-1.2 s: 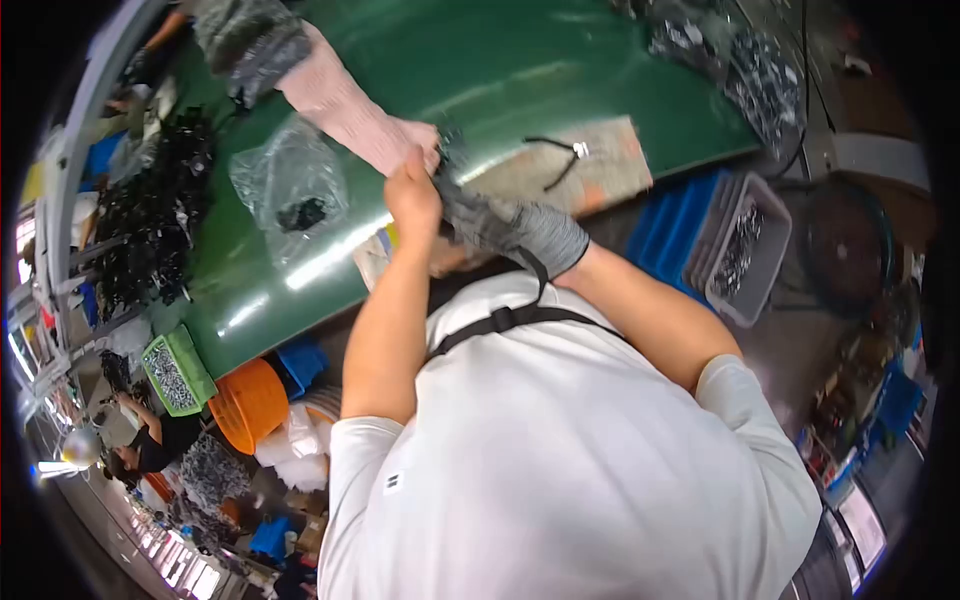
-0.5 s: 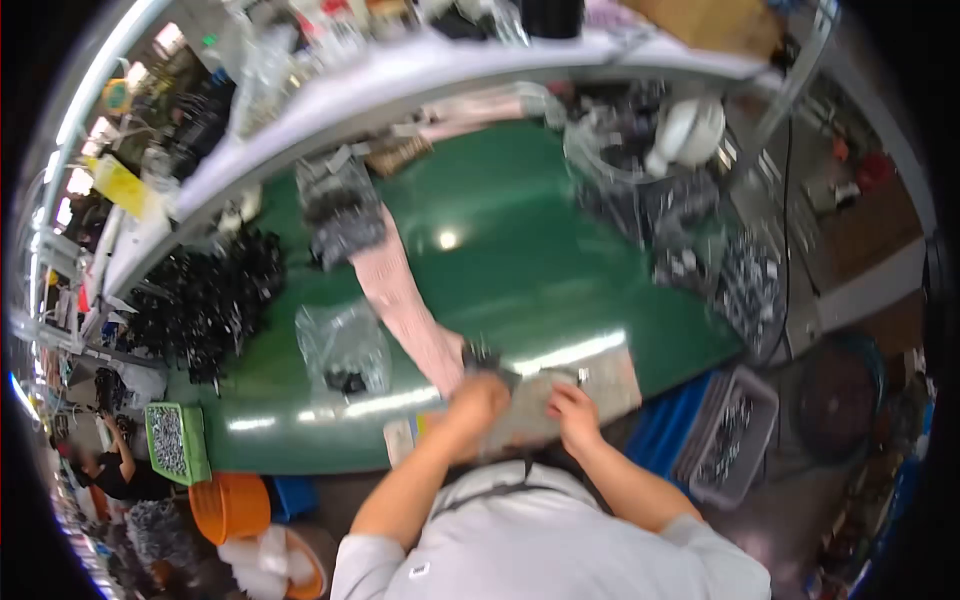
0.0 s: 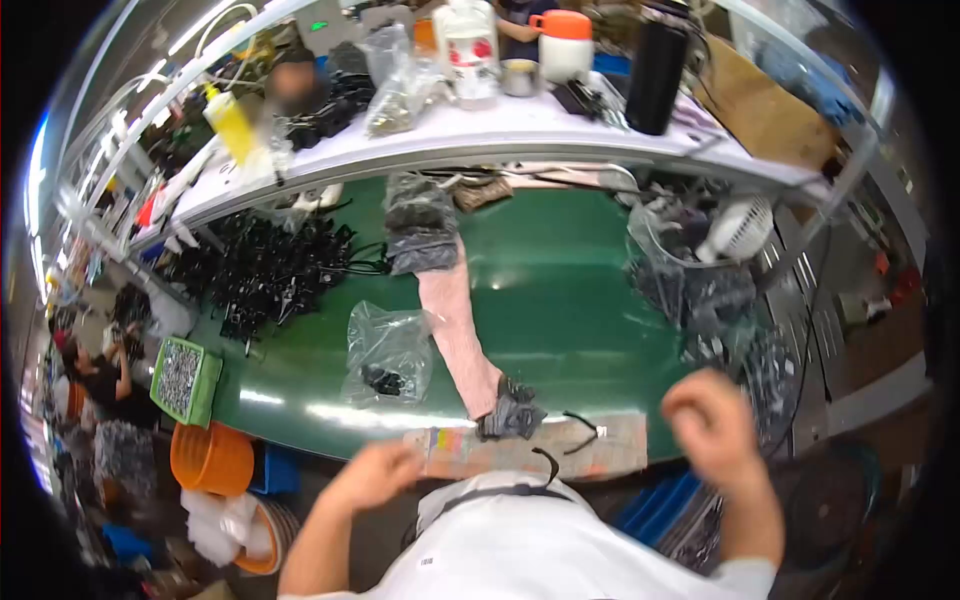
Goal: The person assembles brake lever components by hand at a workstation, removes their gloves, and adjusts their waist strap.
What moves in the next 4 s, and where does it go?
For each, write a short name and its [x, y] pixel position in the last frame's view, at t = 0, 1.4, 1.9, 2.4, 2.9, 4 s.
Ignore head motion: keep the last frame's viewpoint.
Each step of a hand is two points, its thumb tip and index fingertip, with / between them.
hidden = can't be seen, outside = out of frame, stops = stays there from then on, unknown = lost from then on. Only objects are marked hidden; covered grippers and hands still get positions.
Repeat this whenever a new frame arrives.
left hand: [415, 469]/[418, 473] [441, 526]/[440, 514] [431, 514]/[424, 501] [391, 571]/[391, 581] [413, 584]/[420, 589] outside
right hand: [686, 414]/[678, 404] [463, 515]/[470, 504] [447, 502]/[452, 495] [632, 520]/[640, 534] [621, 540]/[621, 556] [534, 510]/[536, 514]

